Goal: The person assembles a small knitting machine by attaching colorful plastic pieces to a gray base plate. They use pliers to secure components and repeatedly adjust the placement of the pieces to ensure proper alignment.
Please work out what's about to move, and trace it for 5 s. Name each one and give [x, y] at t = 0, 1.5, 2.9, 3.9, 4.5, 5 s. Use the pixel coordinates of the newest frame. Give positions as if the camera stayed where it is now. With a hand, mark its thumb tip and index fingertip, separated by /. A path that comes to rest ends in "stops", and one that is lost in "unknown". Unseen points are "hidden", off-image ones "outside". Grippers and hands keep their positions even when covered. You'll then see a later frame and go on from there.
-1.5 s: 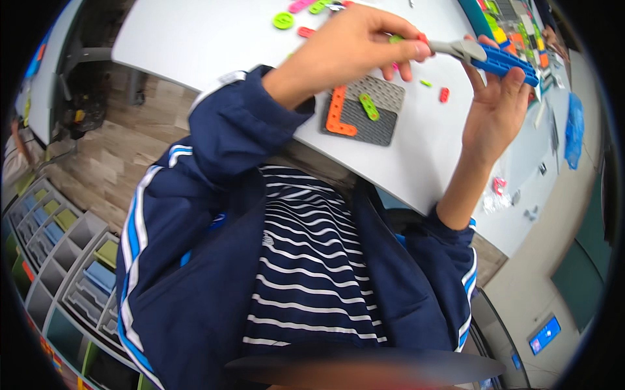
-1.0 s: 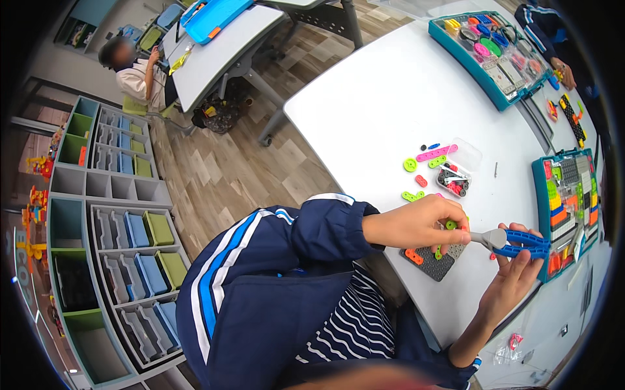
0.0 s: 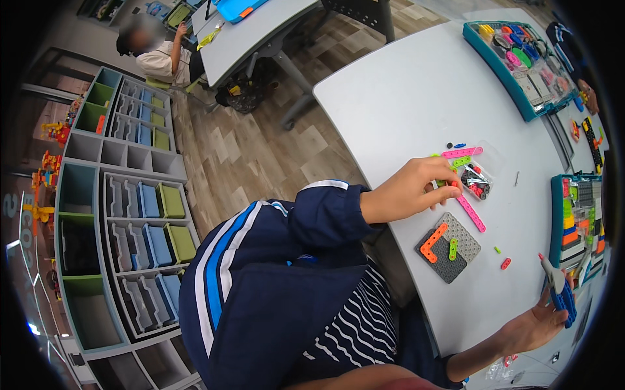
blue and gray pliers: [560, 290] [519, 268] [528, 281] [514, 247] stops
short lime green three-hole strip: [441, 182] [486, 227] [479, 227] [468, 250] [461, 259] [461, 263]
left hand: [458, 198]/[460, 192] [482, 238]/[495, 231] [478, 233]/[482, 239] [456, 254]/[469, 240] [438, 265]/[467, 238] [456, 268]/[473, 236]
right hand: [571, 312]/[573, 285] [525, 293]/[551, 262] [540, 325]/[559, 262] [473, 256]/[476, 241] [471, 259]/[471, 253] [471, 263]/[471, 259]

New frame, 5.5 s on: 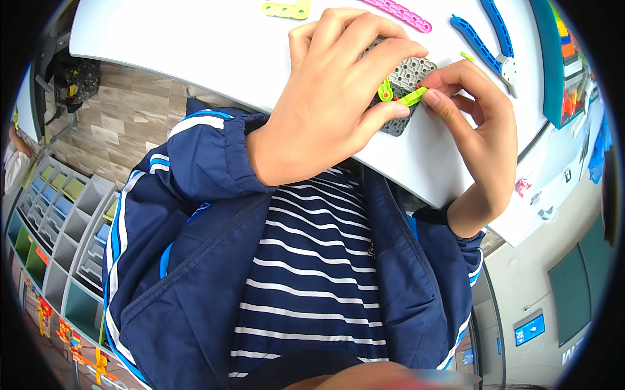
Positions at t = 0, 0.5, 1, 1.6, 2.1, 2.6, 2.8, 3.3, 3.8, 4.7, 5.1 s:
gray perforated base plate with orange L piece: [395, 86] [397, 85] [405, 81] [405, 78] [416, 91] [430, 102] [431, 105] [449, 109] [407, 104] [413, 100] [396, 110]
short lime green three-hole strip: [412, 97] [412, 92] [417, 95] [411, 102] [417, 114] [425, 122] [425, 124] [446, 132] [435, 124] [415, 119] [403, 112]
short lime green three-hole strip: [385, 90] [386, 83] [391, 86] [387, 93] [396, 102] [407, 111] [405, 109] [400, 106] [395, 102] [397, 108] [383, 109]
left hand: [401, 108]/[424, 55] [403, 97]/[421, 47] [397, 98]/[421, 51] [386, 114]/[410, 59] [386, 123]/[413, 68] [392, 130]/[414, 76] [391, 133]/[416, 80] [398, 143]/[419, 101] [427, 140]/[433, 90] [401, 126]/[425, 79] [395, 122]/[431, 72]
right hand: [428, 96]/[428, 84] [428, 88]/[428, 84] [428, 100]/[433, 85] [421, 117]/[432, 97] [422, 123]/[437, 105] [425, 133]/[442, 124] [427, 136]/[442, 129] [432, 141]/[450, 135] [428, 137]/[448, 96] [422, 122]/[440, 86] [418, 114]/[441, 88]

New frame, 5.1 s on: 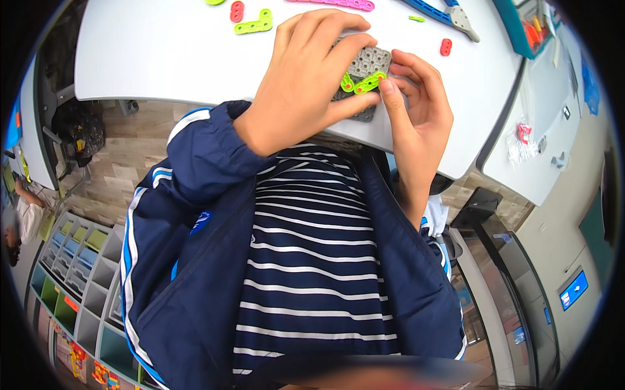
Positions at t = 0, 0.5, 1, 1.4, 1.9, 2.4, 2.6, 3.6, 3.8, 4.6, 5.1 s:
gray perforated base plate with orange L piece: [355, 78] [348, 102] [287, 238] [283, 251] [301, 225] [344, 295] [338, 304] [334, 291] [330, 303] [335, 240] [342, 198]
short lime green three-hole strip: [369, 83] [375, 117] [330, 254] [314, 260] [346, 228] [392, 315] [387, 325] [379, 308] [376, 320] [391, 260] [394, 215]
short lime green three-hole strip: [347, 83] [330, 112] [302, 253] [289, 262] [304, 233] [355, 299] [350, 309] [342, 293] [340, 306] [347, 242] [351, 196]
left hand: [368, 96]/[378, 39] [363, 133]/[361, 64] [307, 248]/[287, 244] [288, 259]/[277, 246] [317, 242]/[310, 211] [333, 313]/[344, 320] [330, 327]/[329, 333] [313, 326]/[333, 315] [311, 333]/[322, 349] [321, 270]/[345, 178] [318, 205]/[341, 142]
right hand: [384, 81]/[396, 51] [366, 121]/[373, 90] [310, 241]/[327, 229] [299, 258]/[320, 240] [345, 232]/[343, 195] [413, 310]/[411, 271] [405, 321]/[411, 283] [401, 308]/[416, 264] [401, 313]/[424, 273] [384, 255]/[420, 265] [387, 214]/[421, 209]

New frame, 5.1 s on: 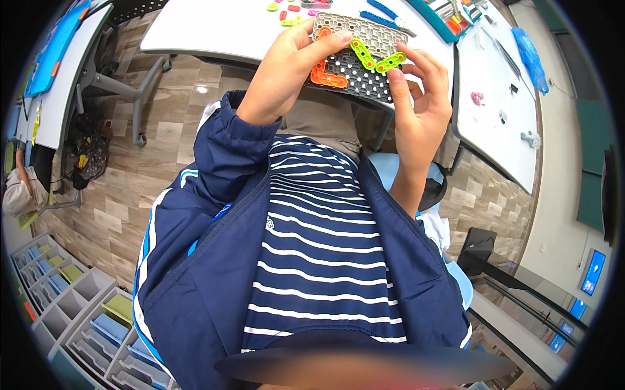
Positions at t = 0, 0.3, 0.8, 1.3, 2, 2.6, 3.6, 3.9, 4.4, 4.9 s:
gray perforated base plate with orange L piece: [357, 58] [361, 61] [367, 68] [362, 79] [361, 86] [363, 91] [369, 94] [368, 94] [372, 103] [374, 108]
short lime green three-hole strip: [391, 62] [399, 67] [414, 94] [414, 109] [413, 114] [390, 115] [388, 104] [388, 105] [388, 115] [397, 118]
short lime green three-hole strip: [362, 54] [366, 58] [370, 80] [359, 92] [361, 100] hidden [360, 111] [361, 112] [364, 121] [372, 125]
left hand: [346, 36]/[352, 28] [337, 27]/[352, 22] [379, 98]/[367, 45] [378, 115]/[360, 60] [371, 120]/[357, 82] [359, 95]/[372, 72] [362, 88]/[366, 57] [362, 87]/[365, 56] [369, 102]/[376, 75] [377, 109]/[384, 88]
right hand: [388, 71]/[400, 46] [394, 77]/[410, 49] [403, 98]/[457, 74] [403, 115]/[433, 73] [407, 126]/[432, 80] [372, 115]/[408, 74] [398, 110]/[391, 86] [399, 106]/[399, 80] [371, 123]/[394, 85] [372, 119]/[398, 90]

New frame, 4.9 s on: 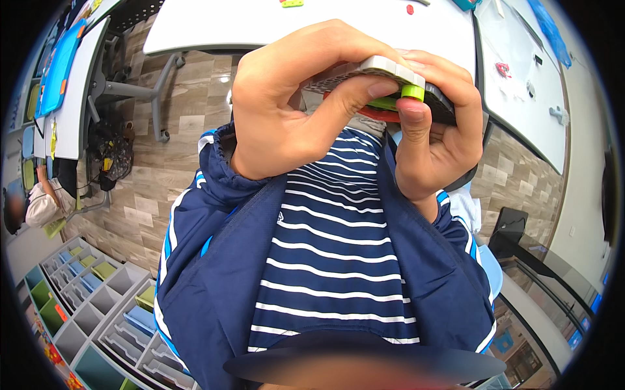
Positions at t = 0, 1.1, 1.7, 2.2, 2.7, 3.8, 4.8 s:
gray perforated base plate with orange L piece: [385, 84] [386, 29] [354, 28] [346, 24] stops
short lime green three-hole strip: [412, 93] [410, 27] [375, 23] [364, 15] stops
short lime green three-hole strip: [383, 103] [389, 27] [358, 22] [346, 15] stops
small red oval connector: [410, 10] [410, 10] [410, 10] [410, 10] [369, 34] [362, 36] [360, 37]
left hand: [386, 84]/[392, 59] [366, 9]/[366, 3] [332, 4]/outside [329, 53]/[325, 7] [325, 52]/[326, 12] [330, 46]/[327, 10] [322, 47]/[323, 24]
right hand: [381, 96]/[408, 60] [396, 42]/[405, 30] [380, 56]/[393, 33] [406, 25]/[410, 11] [367, 43]/[370, 27] [367, 46]/[368, 31] [362, 47]/[368, 12]

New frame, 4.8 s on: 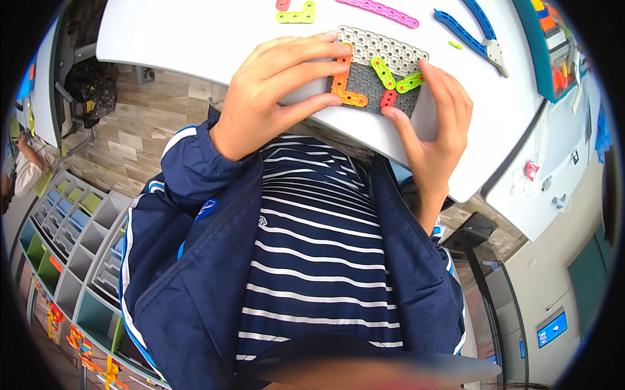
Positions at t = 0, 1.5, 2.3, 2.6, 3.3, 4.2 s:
blue and gray pliers: [480, 39] [480, 39] [431, 140] [417, 130] [427, 130] [400, 132]
gray perforated base plate with orange L piece: [378, 72] [384, 78] [373, 84] [377, 81] [371, 79] [364, 90]
short lime green three-hole strip: [410, 82] [412, 69] [377, 53] [378, 46] [381, 73] [375, 58]
short lime green three-hole strip: [384, 73] [379, 76] [369, 83] [379, 81] [371, 83] [343, 119]
small red oval connector: [389, 99] [470, 92] stops
left hand: [330, 100]/[343, 68] [373, 79]/[372, 63] [357, 120]/[372, 63] [378, 116]/[395, 65] [379, 128]/[394, 54] [355, 134]/[382, 76]
right hand: [386, 107]/[419, 66] [479, 59]/[505, 40] [445, 152]/[439, 149] [414, 144]/[429, 144] [438, 134]/[442, 136] [392, 144]/[407, 141]

